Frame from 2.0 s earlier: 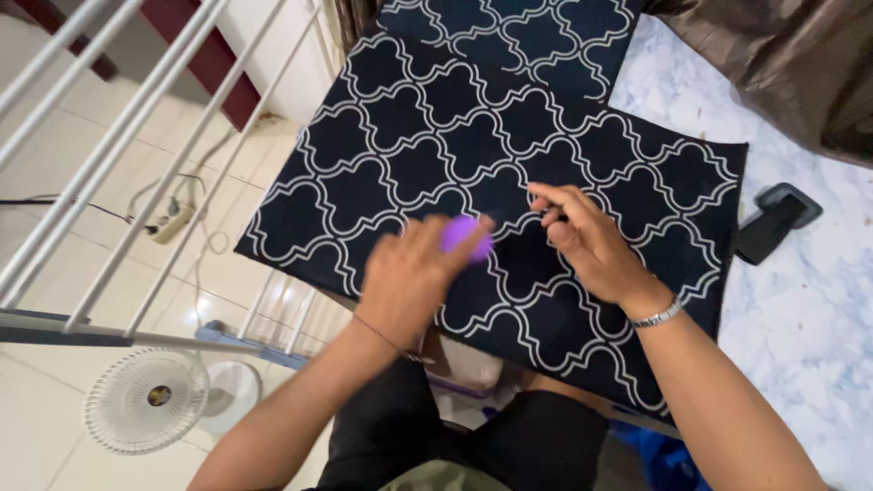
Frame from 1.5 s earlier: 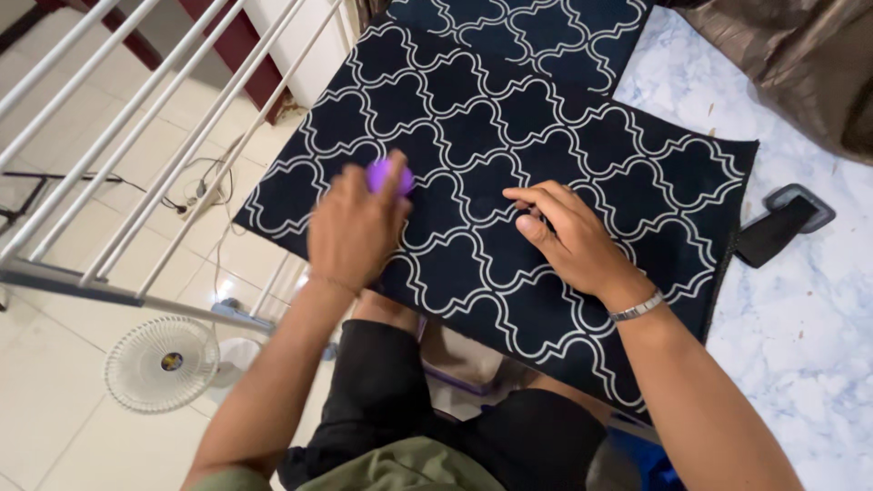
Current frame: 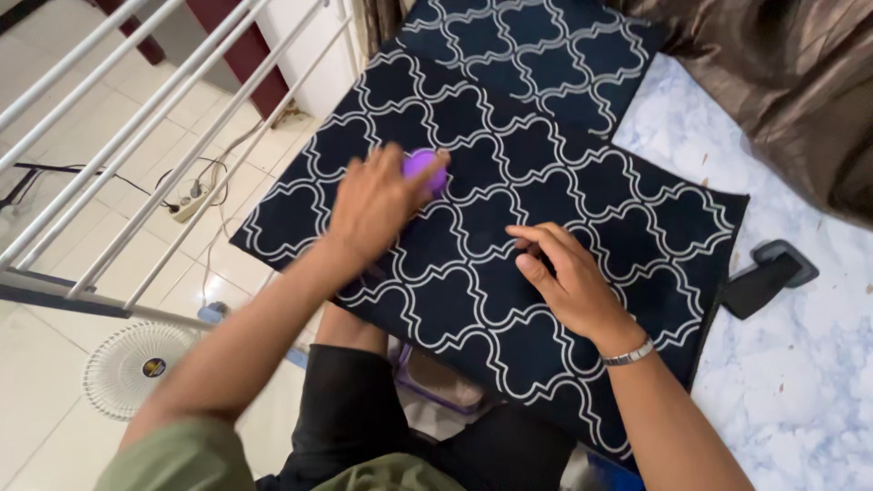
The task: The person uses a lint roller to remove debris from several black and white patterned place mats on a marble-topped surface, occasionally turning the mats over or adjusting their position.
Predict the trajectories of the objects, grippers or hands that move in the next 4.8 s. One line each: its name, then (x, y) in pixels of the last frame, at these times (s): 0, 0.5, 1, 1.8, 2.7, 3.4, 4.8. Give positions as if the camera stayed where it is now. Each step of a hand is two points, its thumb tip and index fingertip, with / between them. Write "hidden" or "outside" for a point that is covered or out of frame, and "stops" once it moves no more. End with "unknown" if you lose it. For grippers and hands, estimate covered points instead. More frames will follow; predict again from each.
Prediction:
purple scrub brush: (420, 173) (413, 133) (460, 269) (451, 141) (401, 79) (416, 254) (424, 300)
left hand: (431, 187)/(444, 154) (431, 150)/(438, 112) (476, 292)/(498, 248) (464, 165)/(479, 127) (419, 91)/(419, 50) (434, 272)/(443, 230) (443, 321)/(447, 277)
right hand: (515, 259)/(507, 230) (520, 259)/(510, 230) (524, 255)/(514, 230) (530, 250)/(518, 228) (505, 292)/(506, 248) (517, 283)/(513, 248) (524, 286)/(519, 252)

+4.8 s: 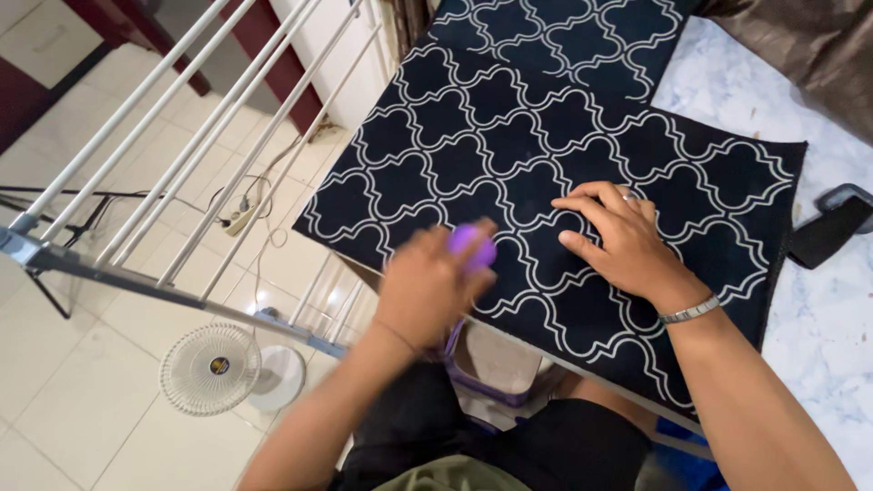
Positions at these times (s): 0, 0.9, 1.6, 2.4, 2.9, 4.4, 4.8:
purple scrub brush: (467, 251) (537, 277) (521, 186) (562, 101) (611, 96) (653, 241) (607, 281)
left hand: (485, 271)/(488, 228) (548, 306)/(563, 244) (435, 208)/(444, 166) (432, 209)/(440, 170) (431, 207)/(439, 169) (433, 207)/(438, 172) (444, 215)/(444, 177)
right hand: (562, 240)/(556, 208) (589, 209)/(582, 184) (534, 229)/(505, 187) (555, 141)/(553, 89) (598, 130)/(599, 77) (631, 284)/(617, 228) (593, 308)/(584, 253)

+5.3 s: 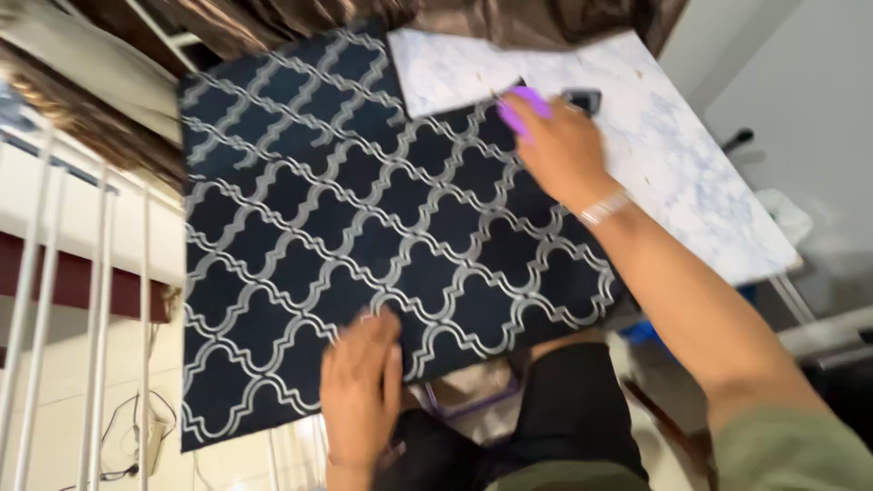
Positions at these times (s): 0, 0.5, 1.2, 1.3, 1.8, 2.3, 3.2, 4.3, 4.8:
purple scrub brush: (527, 113) (596, 185) (609, 197) (609, 197) (609, 197) (615, 168) (265, 295) (458, 317) (496, 231)
black and white patterned place mat: (389, 252) (386, 263) (377, 272) (360, 259) (400, 216) (403, 202) (403, 218) stops
left hand: (394, 350)/(390, 323) (409, 396)/(429, 414) (263, 363)/(261, 360) (233, 328)/(231, 316) (282, 218)/(270, 218) (318, 296)/(289, 259) (332, 448)/(308, 419) (397, 416)/(391, 409) (396, 416)/(386, 411)
right hand: (525, 134)/(509, 98) (577, 195)/(600, 146) (458, 176)/(461, 167) (473, 192)/(471, 179) (522, 216)/(526, 179) (596, 170)/(619, 124) (302, 296)/(258, 281) (473, 333)/(428, 315) (501, 246)/(469, 218)

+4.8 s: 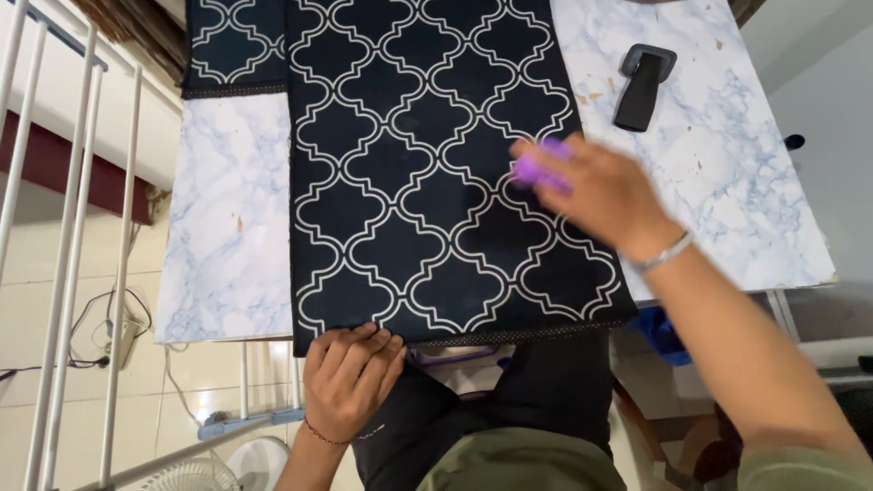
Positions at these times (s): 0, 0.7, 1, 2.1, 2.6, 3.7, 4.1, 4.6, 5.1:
purple scrub brush: (546, 166) (496, 94) (534, 147) (566, 146) (603, 180) (699, 183) stops
black and white patterned place mat: (439, 143) (439, 143) (439, 143) (439, 143) (439, 143) (334, 168) (357, 188) (397, 177) (394, 167)
left hand: (402, 343)/(394, 338) (431, 287)/(408, 229) (439, 288)/(394, 217) (445, 293)/(401, 224) (446, 297)/(406, 228) (111, 316)/(125, 302) (92, 191)/(88, 142) (495, 159)/(508, 110) (368, 145)/(337, 107)
right hand: (539, 187)/(512, 149) (493, 113)/(476, 72) (536, 171)/(519, 122) (552, 162)/(533, 115) (573, 198)/(563, 151) (525, 88)/(514, 52) (493, 264)/(442, 224) (530, 210)/(520, 167) (523, 171)/(516, 121)

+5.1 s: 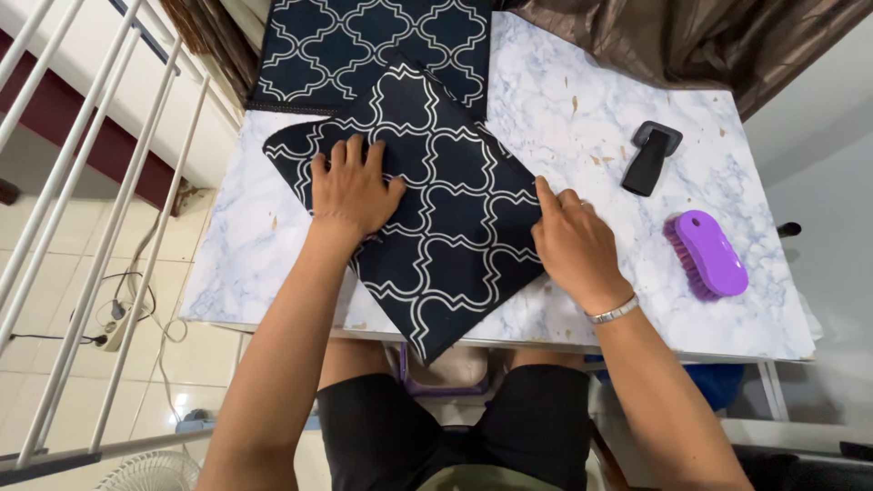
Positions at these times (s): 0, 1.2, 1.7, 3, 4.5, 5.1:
purple scrub brush: (709, 254) (709, 254) (709, 254) (461, 178) (384, 233) (360, 155)
black and white patterned place mat: (420, 202) (460, 229) (465, 245) stops
left hand: (400, 179)/(377, 141) (354, 222)/(319, 192) (403, 260)/(379, 206) (479, 352)/(478, 326) (496, 353)/(495, 328) (492, 358)/(488, 332)
right hand: (542, 224)/(541, 178) (509, 244)/(516, 203) (514, 294)/(532, 235) (476, 197)/(433, 169) (389, 252)/(356, 234) (371, 178)/(334, 156)

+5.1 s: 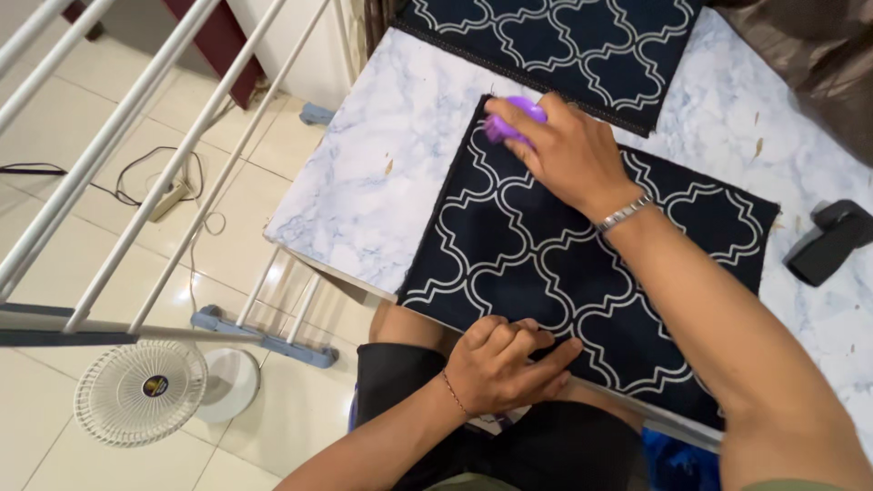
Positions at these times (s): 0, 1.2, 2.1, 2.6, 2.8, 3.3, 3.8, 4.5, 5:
purple scrub brush: (517, 121) (679, 238) (801, 316) (838, 359) (838, 359) (838, 359) (838, 359) (818, 319) (813, 356)
black and white patterned place mat: (587, 259) (587, 259) (587, 259) (581, 245) (554, 250) (572, 148) (571, 142) (575, 142) (681, 190)
black handled cleaning tool: (829, 241) (829, 241) (829, 241) (829, 241) (829, 241) (829, 241) (829, 241) (829, 241) (857, 230)
left hand: (565, 372)/(576, 346) (549, 353)/(556, 335) (538, 365)/(562, 340) (425, 309)/(428, 259) (430, 287)/(398, 251) (393, 142)/(384, 126) (348, 107)/(409, 115) (531, 137)/(542, 48) (621, 149)/(619, 73)
right hand: (503, 147)/(480, 113) (638, 251)/(616, 232) (757, 323)/(778, 280) (634, 429)/(652, 333) (678, 404)/(685, 325) (870, 194)/outside (748, 241)/(793, 216) (786, 294)/(838, 278) (808, 269)/(836, 248)

